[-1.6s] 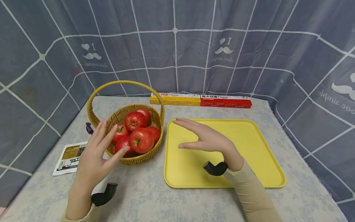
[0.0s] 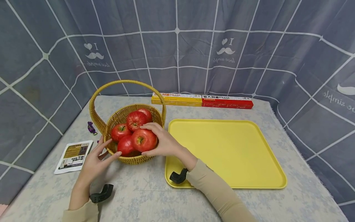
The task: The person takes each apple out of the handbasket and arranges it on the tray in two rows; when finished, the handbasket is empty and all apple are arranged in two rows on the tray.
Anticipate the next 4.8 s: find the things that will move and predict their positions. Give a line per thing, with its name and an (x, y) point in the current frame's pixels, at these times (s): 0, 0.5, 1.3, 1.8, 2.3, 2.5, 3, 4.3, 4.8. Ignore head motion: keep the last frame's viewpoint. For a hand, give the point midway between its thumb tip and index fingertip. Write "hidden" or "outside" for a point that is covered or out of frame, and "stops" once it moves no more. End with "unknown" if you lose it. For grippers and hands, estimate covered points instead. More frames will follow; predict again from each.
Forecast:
red apple: (144, 140) (166, 121) (179, 118) (179, 122) stops
red apple: (137, 121) (137, 121) (137, 121) (137, 121) (137, 121) (137, 121) (137, 121) (135, 124) (141, 128)
right hand: (138, 141) (164, 121) (176, 116) (175, 120) (177, 115) (178, 107) (143, 115) (131, 123) (139, 127)

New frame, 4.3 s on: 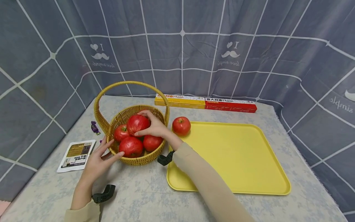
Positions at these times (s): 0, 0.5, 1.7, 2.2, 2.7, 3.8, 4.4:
red apple: (138, 125) (144, 129) (214, 120) (219, 124) stops
right hand: (134, 124) (142, 128) (210, 119) (215, 124) (215, 124) (167, 112) (144, 126)

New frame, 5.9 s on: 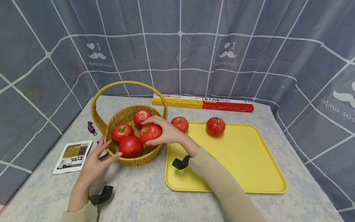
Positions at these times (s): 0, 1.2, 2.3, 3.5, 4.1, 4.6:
red apple: (151, 134) (237, 115) (250, 125) (252, 127) stops
right hand: (142, 134) (235, 110) (248, 120) (187, 113) (146, 138) (127, 145)

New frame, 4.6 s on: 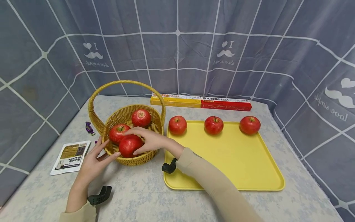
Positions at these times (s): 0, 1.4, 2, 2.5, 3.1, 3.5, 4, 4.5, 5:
red apple: (131, 146) (135, 142) (169, 148) (177, 163) (173, 170) stops
right hand: (126, 145) (131, 137) (165, 143) (171, 159) (165, 154) (134, 118) (123, 105) (131, 110) (132, 113)

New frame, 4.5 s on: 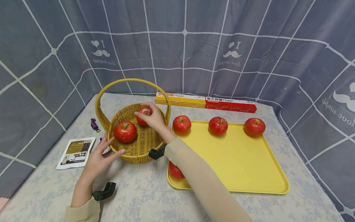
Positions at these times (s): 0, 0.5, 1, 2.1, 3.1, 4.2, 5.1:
red apple: (145, 117) (144, 117) (144, 125) (151, 116) (220, 150) (226, 167) (226, 169)
right hand: (136, 108) (138, 112) (135, 122) (144, 115) (216, 152) (220, 168) (157, 106)

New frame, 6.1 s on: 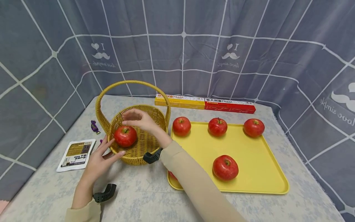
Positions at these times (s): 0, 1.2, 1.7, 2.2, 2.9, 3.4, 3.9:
red apple: (125, 136) (125, 141) (128, 138) (131, 133) (206, 126) (249, 142) (267, 161)
right hand: (121, 119) (121, 139) (124, 136) (129, 129) (205, 125) (248, 140) (267, 159)

